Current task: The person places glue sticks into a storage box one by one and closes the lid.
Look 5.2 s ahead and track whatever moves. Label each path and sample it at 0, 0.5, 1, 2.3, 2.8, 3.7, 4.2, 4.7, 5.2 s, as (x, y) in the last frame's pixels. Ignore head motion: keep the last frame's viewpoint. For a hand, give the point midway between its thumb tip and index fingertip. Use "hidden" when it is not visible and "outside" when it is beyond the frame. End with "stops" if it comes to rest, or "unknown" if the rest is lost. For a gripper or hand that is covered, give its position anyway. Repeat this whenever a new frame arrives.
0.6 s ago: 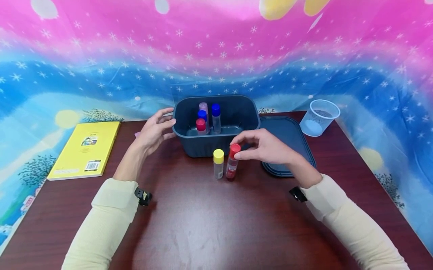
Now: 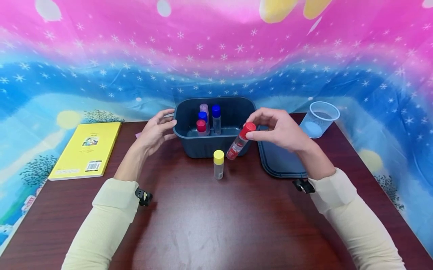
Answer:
red-capped glue stick: (241, 141) (243, 126) (238, 108) (228, 115) (224, 119) stops
right hand: (250, 129) (256, 113) (250, 94) (231, 102) (225, 108) (225, 115) (226, 110) (228, 108) (225, 116)

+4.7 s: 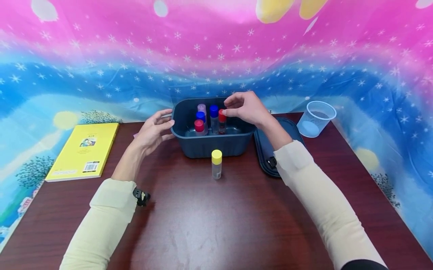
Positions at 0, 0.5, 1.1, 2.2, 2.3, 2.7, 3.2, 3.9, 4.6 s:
yellow-capped glue stick: (216, 164) (216, 164) (216, 164) (217, 164) (217, 164) (212, 158) (206, 145) (212, 122) (224, 113)
right hand: (226, 108) (223, 115) (219, 131) (216, 157) (216, 156) (216, 149) (219, 134) (231, 110) (234, 101)

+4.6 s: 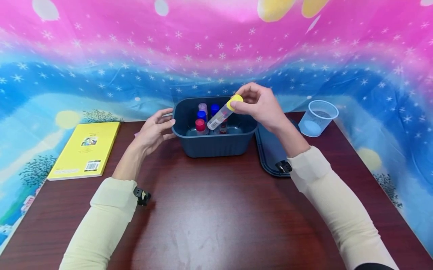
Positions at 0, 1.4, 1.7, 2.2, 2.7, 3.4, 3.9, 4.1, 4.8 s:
yellow-capped glue stick: (225, 113) (218, 125) stops
right hand: (235, 100) (218, 117) (218, 120) (217, 123) (216, 122) (225, 113) (243, 107) (249, 106) (270, 109)

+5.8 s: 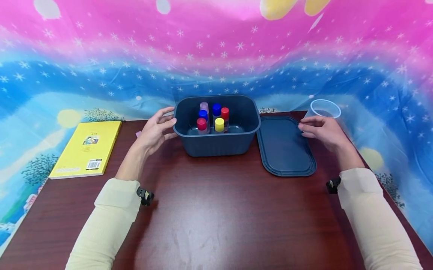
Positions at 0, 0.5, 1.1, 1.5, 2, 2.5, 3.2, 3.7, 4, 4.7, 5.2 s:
dark blue storage box lid: (286, 145) (286, 145) (285, 145) (282, 144) (283, 133) (297, 119) (287, 97) (256, 86) (241, 80) (234, 70) (235, 58)
left hand: (177, 113) (177, 112) (176, 112) (176, 113) (177, 113) (177, 112) (169, 101) (195, 100) (202, 100) (193, 94) (185, 87)
right hand: (303, 124) (307, 132) (309, 138) (306, 129) (311, 119) (335, 107) (328, 86) (293, 81) (279, 80) (282, 55) (288, 45)

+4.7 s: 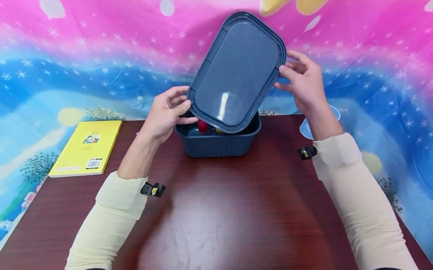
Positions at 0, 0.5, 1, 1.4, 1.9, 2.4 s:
dark blue storage box lid: (237, 73) (237, 60) (233, 56) (223, 64) (220, 80) (219, 84)
left hand: (195, 95) (187, 88) (180, 87) (172, 87) (171, 90) (170, 95)
right hand: (284, 58) (289, 48) (288, 51) (274, 54) (272, 66) (272, 79)

